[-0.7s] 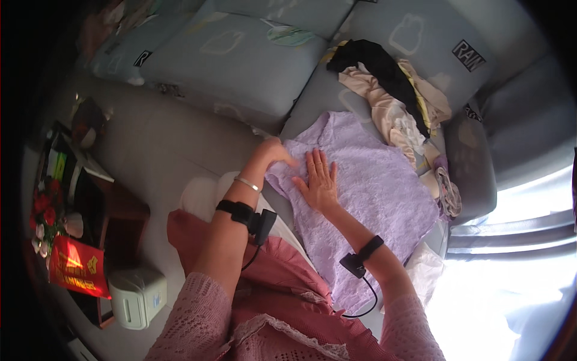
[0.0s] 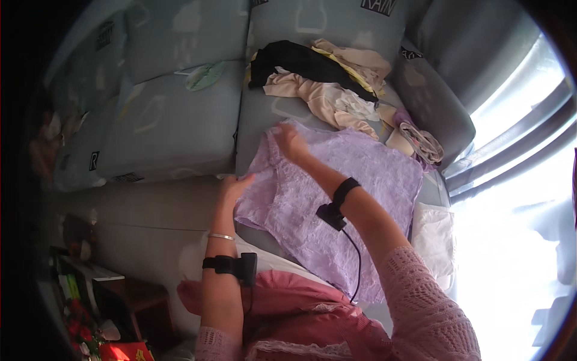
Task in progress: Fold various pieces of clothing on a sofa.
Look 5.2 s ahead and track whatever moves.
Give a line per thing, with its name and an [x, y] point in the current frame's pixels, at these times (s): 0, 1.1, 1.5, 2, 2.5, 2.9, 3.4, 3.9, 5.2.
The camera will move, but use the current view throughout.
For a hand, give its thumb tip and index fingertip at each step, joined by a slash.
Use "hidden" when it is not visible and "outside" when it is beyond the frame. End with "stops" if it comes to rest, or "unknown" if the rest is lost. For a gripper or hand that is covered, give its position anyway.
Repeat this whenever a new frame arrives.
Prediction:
lilac lace sleeveless top: [332, 199] [324, 195] [332, 196] [332, 196] [332, 196] [332, 196] [332, 196] [322, 196] [332, 211]
left hand: [253, 180]/[244, 177] [248, 177]/[225, 178] [291, 196]/[297, 168] [292, 229]/[308, 190] [291, 232]/[303, 186] [290, 232]/[305, 188] [280, 178]/[271, 160] [231, 167]/[227, 172] [220, 207]/[214, 178]
right hand: [273, 141]/[276, 126] [318, 169]/[319, 151] [378, 213]/[385, 192] [359, 168]/[363, 155] [389, 185]/[396, 172] [340, 206]/[346, 185] [367, 208]/[374, 190] [365, 211]/[370, 192] [408, 293]/[406, 290]

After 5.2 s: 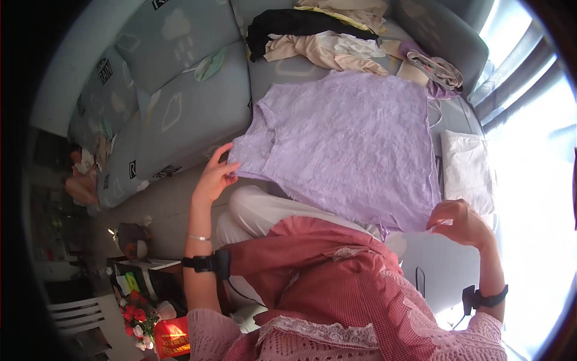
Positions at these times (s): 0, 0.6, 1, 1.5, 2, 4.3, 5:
lilac lace sleeveless top: [341, 147] [352, 146] [350, 133] [343, 133] [339, 131] [335, 128] [341, 130]
left hand: [238, 167]/[231, 144] [226, 153]/[226, 141] [269, 109]/[259, 100] [259, 126]/[254, 129] [257, 126]/[248, 130] [264, 120]/[251, 122] [259, 129]/[253, 140]
right hand: [437, 232]/[434, 228] [460, 173]/[459, 165] [425, 103]/[429, 99] [424, 109]/[432, 100] [392, 97]/[388, 88] [323, 111]/[327, 92] [298, 118]/[309, 97]

